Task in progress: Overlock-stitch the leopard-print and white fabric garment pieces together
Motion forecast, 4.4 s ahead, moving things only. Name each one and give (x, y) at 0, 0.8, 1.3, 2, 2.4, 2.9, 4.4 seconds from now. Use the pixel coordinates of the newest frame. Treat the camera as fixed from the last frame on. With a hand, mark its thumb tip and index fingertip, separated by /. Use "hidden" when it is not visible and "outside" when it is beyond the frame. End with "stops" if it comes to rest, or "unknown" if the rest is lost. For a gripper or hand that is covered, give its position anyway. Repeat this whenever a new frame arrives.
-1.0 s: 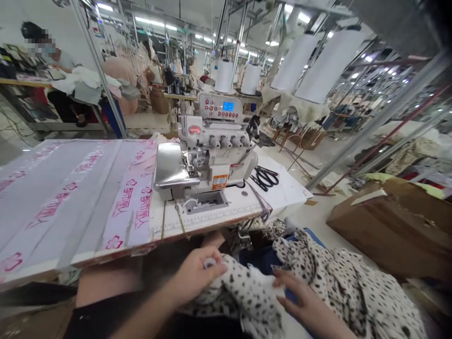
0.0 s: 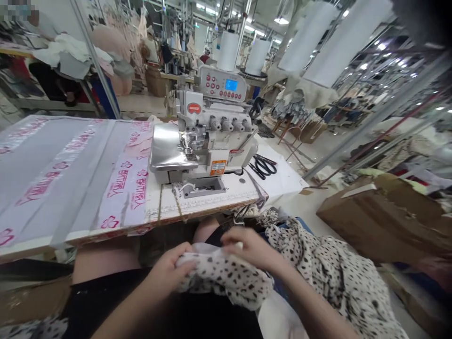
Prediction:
leopard-print fabric piece: (230, 277) (219, 279) (221, 273) (221, 289) (221, 294) (219, 300) (202, 298)
white fabric strip: (277, 315) (215, 252) (205, 248) (220, 257) (223, 260) (219, 262) (209, 259)
large black scissors: (264, 166) (263, 163) (259, 191) (246, 283) (247, 291) (246, 292) (236, 294)
left hand: (200, 259)/(194, 264) (190, 271)/(186, 273) (199, 264)/(190, 264) (208, 269)/(198, 269) (211, 276)/(201, 273) (216, 285)/(201, 273) (201, 281)/(199, 277)
right hand: (227, 240)/(225, 238) (265, 162)/(268, 169) unknown

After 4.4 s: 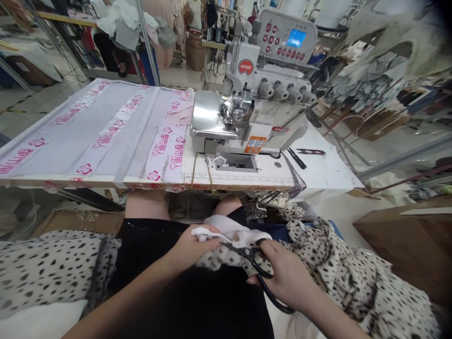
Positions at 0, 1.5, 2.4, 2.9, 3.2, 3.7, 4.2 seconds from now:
leopard-print fabric piece: (222, 256) (221, 259) (218, 262) (217, 267) (232, 259) (205, 254) (137, 256)
white fabric strip: (233, 227) (232, 227) (231, 229) (233, 229) (232, 231) (220, 227) (147, 237)
large black scissors: (256, 264) (247, 261) (248, 263) (248, 263) (292, 204) (317, 174) (317, 174)
left hand: (223, 242)/(221, 240) (219, 242)/(213, 245) (218, 243)/(214, 248) (219, 251)/(217, 253) (207, 230)/(206, 239) (149, 222)/(153, 228) (84, 211)/(81, 214)
right hand: (251, 275)/(259, 257) (242, 272)/(253, 255) (244, 268)/(254, 265) (243, 269)/(254, 266) (284, 211)/(294, 216) (281, 187)/(277, 182) (154, 245)/(153, 247)

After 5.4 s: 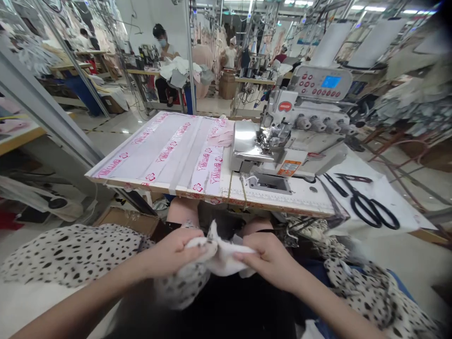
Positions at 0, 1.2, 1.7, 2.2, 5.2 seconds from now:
leopard-print fabric piece: (185, 278) (212, 282) (169, 198) (141, 144) (162, 146)
white fabric strip: (227, 259) hidden (266, 255) (257, 247) (212, 76)
left hand: (206, 250)/(202, 257) (219, 237)/(203, 249) unknown
right hand: (234, 256)/(253, 267) (252, 281)/(264, 289) (291, 252)/(289, 264) (279, 250)/(272, 256) (249, 178)/(253, 183)

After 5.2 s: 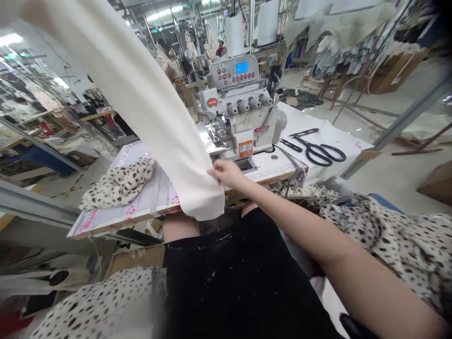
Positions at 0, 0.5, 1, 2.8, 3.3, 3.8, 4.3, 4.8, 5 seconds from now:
white fabric strip: (145, 104) (204, 189) (210, 178) stops
leopard-print piece with white ears: hidden hidden hidden (363, 217) outside (388, 251) (263, 257) (260, 258) (254, 259)
right hand: (209, 176)/(215, 178) (208, 173)/(213, 176) (211, 182)/(210, 182) (351, 218)/(352, 216) outside (427, 240)/(401, 234) (292, 237)/(296, 237) (263, 250)/(255, 234) (251, 242)/(240, 234)

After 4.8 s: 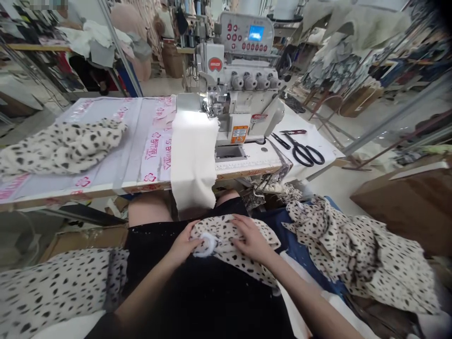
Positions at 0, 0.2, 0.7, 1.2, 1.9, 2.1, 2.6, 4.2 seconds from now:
leopard-print piece with white ears: (233, 245) (228, 245) (231, 245) (215, 236) (217, 232) (216, 233) (219, 235) (152, 166)
left hand: (203, 240)/(201, 220) (197, 230)/(201, 219) (193, 247)/(200, 237) (182, 229)/(190, 212) (188, 217)/(189, 209) stops
right hand: (237, 237)/(232, 221) (227, 229)/(217, 221) (256, 215)/(245, 212) (258, 225)/(248, 220) (258, 230)/(251, 228) (253, 234)/(246, 228) (246, 235)/(243, 238) (198, 166)/(187, 159)

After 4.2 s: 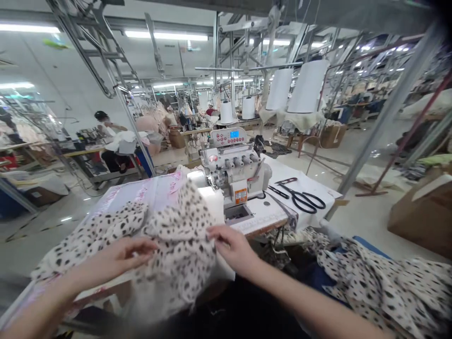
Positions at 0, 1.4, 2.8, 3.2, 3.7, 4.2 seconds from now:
leopard-print piece with white ears: (180, 250) (205, 229) (206, 223) stops
right hand: (217, 240)/(207, 236) (222, 232)/(225, 237) (228, 209)/(225, 207) (220, 192)/(222, 194) (220, 189)/(222, 191) (221, 188)/(221, 191)

